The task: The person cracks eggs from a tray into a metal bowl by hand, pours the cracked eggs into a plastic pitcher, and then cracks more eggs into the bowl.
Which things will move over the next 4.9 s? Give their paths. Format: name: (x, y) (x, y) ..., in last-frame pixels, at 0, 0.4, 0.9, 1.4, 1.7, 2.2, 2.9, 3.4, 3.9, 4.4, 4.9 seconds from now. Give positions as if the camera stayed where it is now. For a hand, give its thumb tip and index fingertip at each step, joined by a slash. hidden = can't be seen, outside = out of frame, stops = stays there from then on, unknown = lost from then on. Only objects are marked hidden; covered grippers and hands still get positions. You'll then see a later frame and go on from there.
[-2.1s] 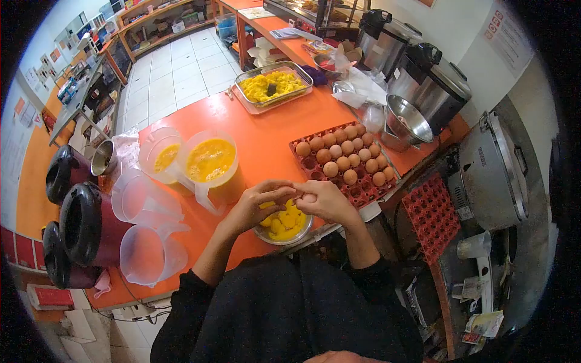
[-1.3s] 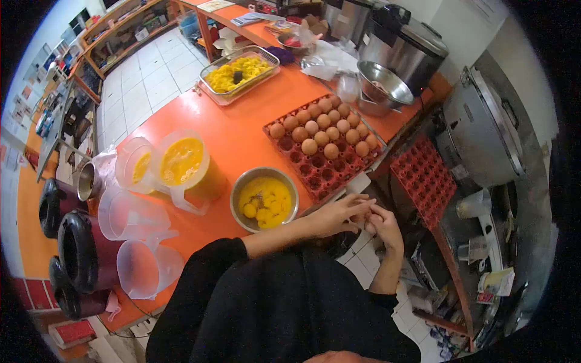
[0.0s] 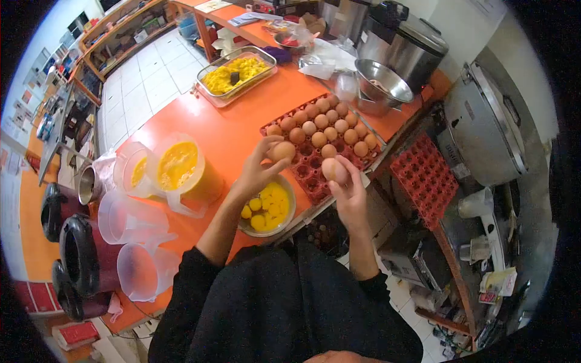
pale brown egg: (333, 170) (262, 176) (267, 181) (269, 193) (267, 193) (272, 193) (277, 202) (353, 226) hidden hidden hidden
brown egg: (283, 152) (249, 193) (249, 195) (249, 199) (252, 198) (257, 195) (265, 191) (345, 209) (362, 228) (279, 181) (257, 190)
brown egg: (273, 132) (273, 132) (273, 132) (273, 132) (273, 132) (273, 132) (273, 132) (274, 132) (268, 129) (258, 191) (252, 200)
left hand: (290, 161)/(281, 141) (259, 203)/(251, 181) (260, 203)/(252, 183) (259, 208)/(260, 186) (258, 207)/(260, 187) (253, 205)/(260, 186) (259, 202)/(263, 176) (281, 140)/(272, 120) (278, 132)/(270, 120) (265, 203)/(259, 181) (261, 207)/(252, 188)
right hand: (332, 181)/(339, 159) (264, 193)/(260, 168) (269, 191)/(267, 171) (265, 194)/(256, 184) (265, 195)/(254, 186) (269, 199)/(258, 182) (269, 198)/(263, 177) (344, 216)/(346, 204) (360, 217)/(361, 214) (276, 196)/(274, 171) (258, 202)/(252, 181)

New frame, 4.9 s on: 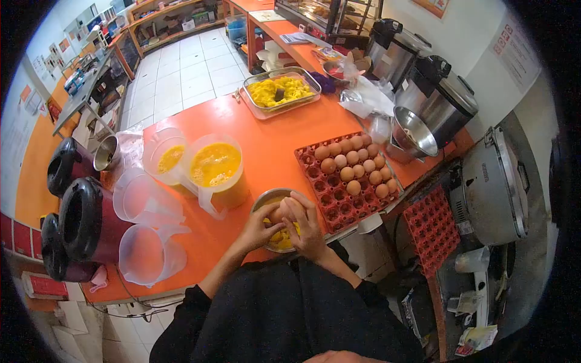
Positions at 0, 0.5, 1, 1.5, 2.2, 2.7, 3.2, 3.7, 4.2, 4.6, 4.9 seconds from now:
metal mixing bowl: (281, 222) (281, 222) (281, 222) (281, 222) (281, 222) (281, 222) (281, 222) (284, 219) (294, 157) (211, 102) (187, 105)
brown egg: (290, 208) (294, 204) (288, 210) (286, 211) (293, 207) (331, 222) hidden hidden hidden hidden hidden
brown egg: (275, 215) (270, 215) (268, 220) (266, 219) (262, 217) (274, 217) (255, 222) (232, 236) (206, 244) (208, 250) (204, 251)
left hand: (284, 225)/(280, 204) (280, 223)/(273, 201) (287, 224)/(288, 200) (286, 225)/(286, 200) (280, 222)/(285, 201) (291, 221)/(289, 187) (272, 223)/(270, 198) (255, 234)/(250, 216) (228, 238)/(220, 224) (230, 244)/(222, 229) (225, 244)/(217, 231)
right hand: (287, 219)/(288, 199) (298, 208)/(290, 197) (289, 212)/(286, 200) (289, 212)/(281, 202) (294, 218)/(282, 197) (325, 229)/(329, 211) (358, 236)/(357, 237) (308, 219)/(306, 228) (329, 152)/(325, 157) (242, 86)/(244, 99) (213, 85)/(217, 96)

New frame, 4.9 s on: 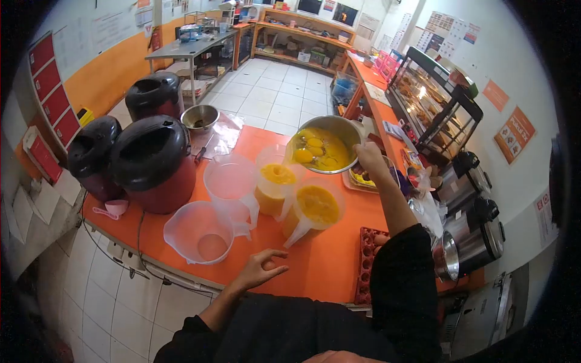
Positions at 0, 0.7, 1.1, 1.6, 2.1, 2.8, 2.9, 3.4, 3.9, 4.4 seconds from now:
metal mixing bowl: (327, 145) (321, 142) (320, 141) (319, 138) (341, 148) (336, 277) (329, 281) (323, 282) stops
brown egg: (269, 265) (270, 266) (270, 267) (271, 268) (290, 269) (321, 269) (328, 267) (330, 272) stops
brown egg: (389, 277) (389, 277) (389, 277) (389, 277) (389, 277) (389, 277) (389, 277) (388, 278) (380, 274) (338, 274)
left hand: (287, 270)/(284, 255) (289, 271)/(286, 257) (289, 272)/(285, 258) (289, 272)/(284, 262) (287, 264)/(287, 264) (325, 278)/(330, 264) (332, 279)/(338, 263) (332, 284)/(337, 270) (335, 285)/(344, 265) (333, 284)/(343, 265)
right hand: (355, 146)/(351, 156) (350, 138)/(348, 156) (348, 136)/(347, 155) (347, 140)/(343, 150) (364, 157)/(361, 166) (354, 284)/(347, 293) (348, 288)/(340, 295) (386, 274)/(396, 279) (381, 276)/(393, 270) (339, 282)/(354, 272)

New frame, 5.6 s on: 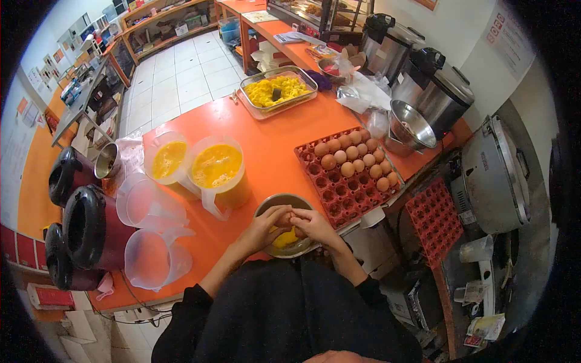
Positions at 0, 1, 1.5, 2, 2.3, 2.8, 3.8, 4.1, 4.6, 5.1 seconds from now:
brown egg: (281, 221) (335, 211) (359, 259) (365, 218) (295, 209) (290, 210) (293, 218) (292, 219) (294, 217) (365, 244)
brown egg: (295, 222) (340, 234) (352, 261) hidden hidden hidden hidden hidden hidden hidden
brown egg: (328, 162) (328, 162) (330, 157) (314, 189) (281, 212) (277, 217) (274, 226) stops
left hand: (287, 230)/(291, 206) (331, 218)/(336, 181) (332, 170)/(336, 156) (321, 202)/(320, 183) (294, 222)/(292, 198) (291, 227)/(286, 205) (288, 230)/(293, 208) (287, 230)/(291, 209) (284, 230)/(292, 208) (289, 228)/(290, 199)
right hand: (290, 218)/(285, 211) (337, 217)/(336, 205) (358, 256)/(368, 252) (367, 219)/(367, 205) (294, 219)/(296, 197) (288, 220)/(288, 199) (295, 223)/(289, 207) (297, 223)/(291, 208) (288, 228)/(289, 206) (359, 250)/(368, 231)

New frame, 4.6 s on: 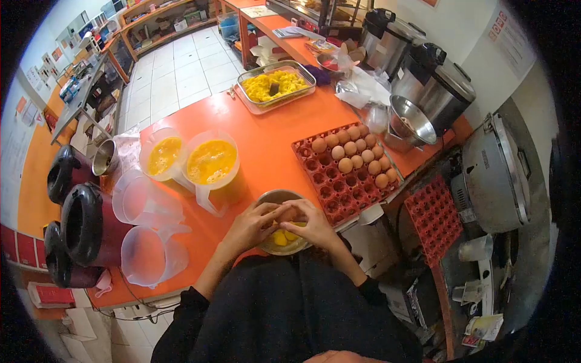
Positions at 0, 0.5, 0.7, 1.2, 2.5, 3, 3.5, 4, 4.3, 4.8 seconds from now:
brown egg: (290, 214) (362, 241) (351, 245) hidden hidden hidden hidden hidden hidden hidden
brown egg: (268, 222) (274, 218) (279, 217) (274, 223) (274, 219) (270, 223) (268, 225) (264, 223) (264, 222) (277, 216)
brown egg: (381, 181) (381, 181) (381, 181) (383, 178) (292, 212) (287, 214) (287, 217) (288, 220) (292, 214) (353, 230)
right hand: (283, 225)/(285, 202) (356, 247)/(366, 229) (370, 235)/(386, 223) (376, 178)/(388, 172) (294, 216)/(292, 201) (289, 220)/(286, 205) (294, 222)/(285, 206) (297, 225)/(285, 206) (292, 227)/(287, 203) (348, 233)/(354, 219)

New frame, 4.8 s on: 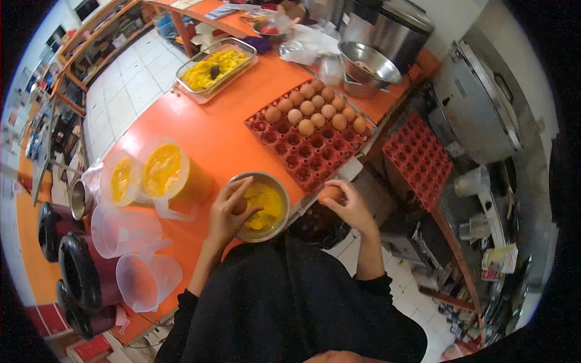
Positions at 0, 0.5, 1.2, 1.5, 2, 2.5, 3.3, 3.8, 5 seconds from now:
brown egg: (360, 125) (360, 125) (296, 148) (258, 181) (253, 194) (250, 198) (256, 196) (337, 201) hidden
brown egg: (340, 122) (340, 122) (340, 122) (340, 122) (340, 122) (340, 122) (340, 122) (340, 122) (273, 178)
left hand: (258, 208)/(252, 178) (256, 206)/(252, 179) (250, 210)/(237, 180) (252, 209)/(234, 178) (253, 208)/(245, 185) (251, 209)/(248, 189) (253, 210)/(250, 187) (252, 209)/(245, 183) (262, 208)/(240, 172)
right hand: (324, 201)/(328, 183) (361, 169)/(371, 160) (293, 159)/(304, 138) (254, 196)/(256, 172) (256, 196)/(251, 182) (256, 198)/(248, 185) (256, 207)/(249, 182) (337, 204)/(335, 189) (267, 193)/(275, 168)

